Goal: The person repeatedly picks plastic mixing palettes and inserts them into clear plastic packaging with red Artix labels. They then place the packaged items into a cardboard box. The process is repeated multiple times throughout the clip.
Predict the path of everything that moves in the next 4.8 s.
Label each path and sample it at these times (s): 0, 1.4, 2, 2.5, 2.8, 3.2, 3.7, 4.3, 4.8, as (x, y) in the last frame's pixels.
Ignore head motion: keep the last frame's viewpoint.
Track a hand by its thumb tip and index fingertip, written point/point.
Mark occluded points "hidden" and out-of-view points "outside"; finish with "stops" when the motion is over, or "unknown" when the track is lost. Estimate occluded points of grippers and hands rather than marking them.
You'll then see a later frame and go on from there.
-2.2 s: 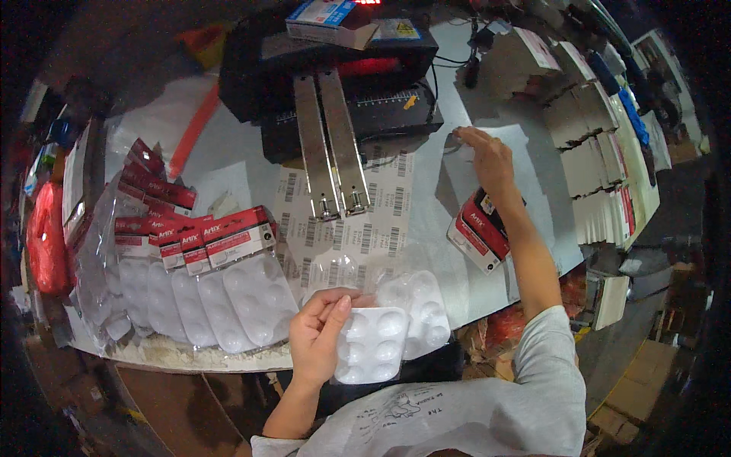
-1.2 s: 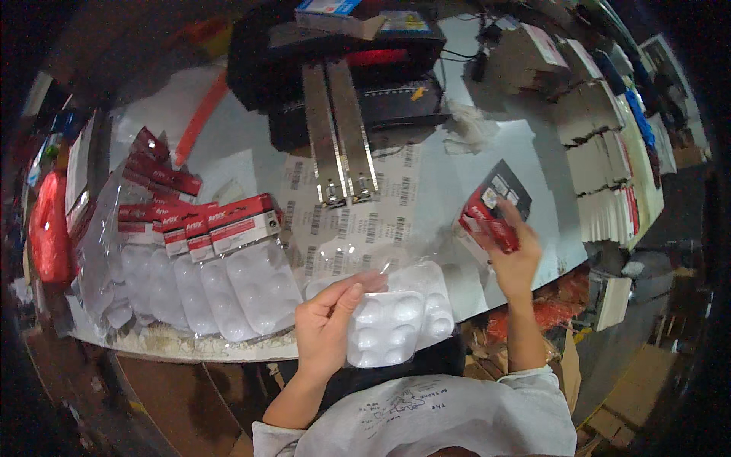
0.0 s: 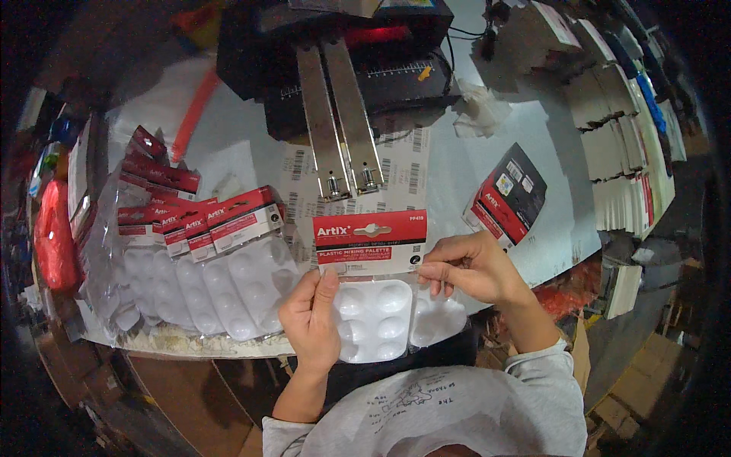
bagged white palette: (372, 320) (244, 288) stops
bagged white palette: hidden (342, 297) (401, 324) (377, 313) (363, 273) (351, 278) (226, 294) stops
bagged white palette: hidden hidden (358, 338) (358, 338) (358, 338) (358, 338) (348, 298) (397, 326) (378, 319)
red Artix header card: (370, 242) (209, 225) stops
red Artix header card: (506, 197) (499, 203) (414, 260) (367, 238) (336, 190) (326, 191) (187, 233) stops
red Artix header card: hidden hidden (506, 196) (506, 196) (506, 196) (506, 196) (499, 201) (408, 256) (372, 244)
left hand: (329, 270)/(338, 280) (389, 273)/(374, 266) (378, 289)/(379, 291) (329, 271)/(338, 276) (307, 226)/(319, 237) (276, 234)/(282, 234) (393, 273)/(382, 269) (377, 286)/(374, 289) (338, 271)/(344, 283)
right hand: (425, 269)/(422, 275) (476, 229)/(519, 183) (410, 277)/(415, 253) (427, 263)/(423, 266) (401, 207)/(395, 217) (439, 198)/(451, 174) (479, 227)/(515, 180) (406, 280)/(417, 252) (425, 262)/(426, 250)

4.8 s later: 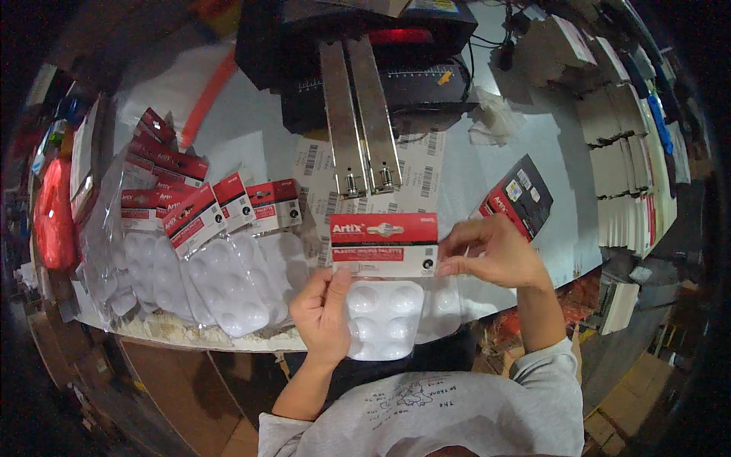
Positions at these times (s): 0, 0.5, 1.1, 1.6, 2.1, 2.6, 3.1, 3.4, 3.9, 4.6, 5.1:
bagged white palette: (383, 320) (370, 272) (217, 296) (197, 295) stops
bagged white palette: (337, 286) (337, 286) (337, 286) (364, 312) (381, 324) (386, 324) (391, 322) (374, 311) (379, 318) (374, 291) (236, 287)
red Artix header card: (384, 244) (351, 184) (179, 222) (167, 229) stops
red Artix header card: (516, 201) (516, 201) (509, 207) (502, 213) (432, 276) (413, 255) (409, 252) (365, 235) (367, 238) (364, 203) (217, 211)
left hand: (346, 270)/(351, 282) (322, 219)/(326, 231) (174, 252)/(170, 246) (339, 277)/(317, 267) (370, 294)/(350, 281) (373, 285)/(376, 284) (369, 279)/(369, 280) (331, 265)/(339, 265) (326, 270)/(341, 267) (305, 236)/(308, 232) (300, 276)/(281, 235)
right hand: (433, 266)/(434, 254) (414, 208)/(408, 213) (493, 231)/(538, 180) (494, 229)/(515, 193) (425, 290)/(432, 223) (412, 280)/(418, 241) (423, 265)/(426, 235) (424, 258)/(421, 259) (425, 260)/(421, 266) (460, 195)/(448, 198) (474, 239)/(527, 188)

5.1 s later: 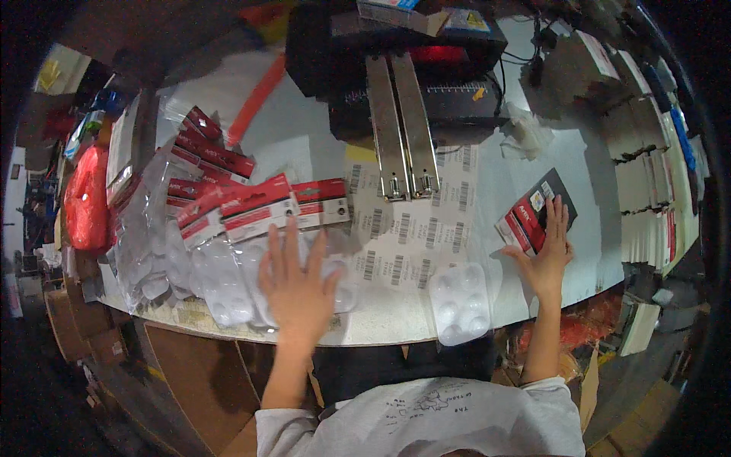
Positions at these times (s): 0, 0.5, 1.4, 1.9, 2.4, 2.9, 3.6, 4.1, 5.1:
bagged white palette: (272, 280) (226, 271) (198, 256) stops
bagged white palette: (460, 303) (460, 303) (460, 303) (460, 303) (463, 302) (426, 323) (421, 322) (411, 310) (251, 253)
red Artix header card: (259, 208) (212, 209) (181, 200) stops
red Artix header card: (535, 217) (535, 217) (535, 217) (535, 217) (533, 216) (526, 225) (446, 264) (409, 241) (252, 167)
pile of packaged palettes with red labels: (199, 234) (199, 234) (159, 222) (164, 226) (175, 237) stops
left hand: (336, 274)/(321, 234) (275, 257)/(257, 222) (172, 162)/(164, 158) (111, 214)/(106, 206) (438, 286)/(414, 271) (396, 278)/(399, 271) (406, 289)/(403, 292) (371, 265)/(374, 275) (307, 198)/(275, 168)
right hand: (502, 250)/(554, 202) (509, 243)/(559, 202) (252, 299)/(231, 266) (307, 296)/(287, 240) (506, 249)/(559, 200) (506, 243)/(537, 211) (444, 276)/(451, 258) (456, 265)/(454, 272) (589, 421)/(575, 424)

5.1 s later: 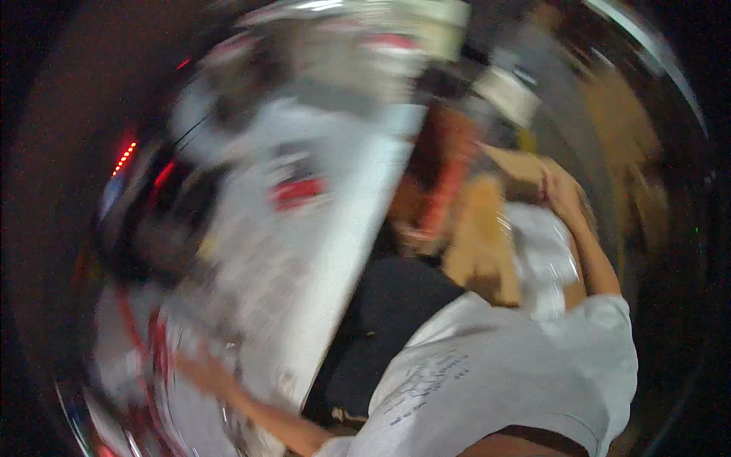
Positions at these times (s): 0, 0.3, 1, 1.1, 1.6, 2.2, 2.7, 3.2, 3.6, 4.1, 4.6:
bagged white palette: (206, 394) hidden hidden hidden hidden hidden (204, 361) stops
stack of bagged white palettes: hidden (522, 266) (528, 263) (525, 263) (525, 265) (541, 206) (344, 397) (284, 385) (302, 372) (275, 343) (275, 334)
stack of bagged white palettes: hidden (556, 260) (557, 257) (556, 259) (554, 260) (542, 231) (372, 349) (302, 341) (311, 318) (306, 273) (316, 278)
left hand: (203, 338)/(171, 342) (245, 237)/(213, 221) (184, 250)/(150, 241) (182, 257)/(149, 249) (198, 312)/(164, 302) (329, 298)/(291, 268) (324, 361)/(332, 324) (335, 381)/(305, 346) (367, 371)/(302, 341) (297, 331)/(275, 337) (300, 331)/(256, 353)
right hand: (544, 177)/(543, 193) (553, 326)/(551, 332) (491, 270)/(520, 259) (495, 273)/(522, 262) (499, 274)/(523, 262) (538, 261)/(550, 222) (377, 321)/(349, 308) (330, 355)/(292, 325) (329, 338)/(304, 303) (311, 273)/(298, 240) (306, 222)/(296, 174)

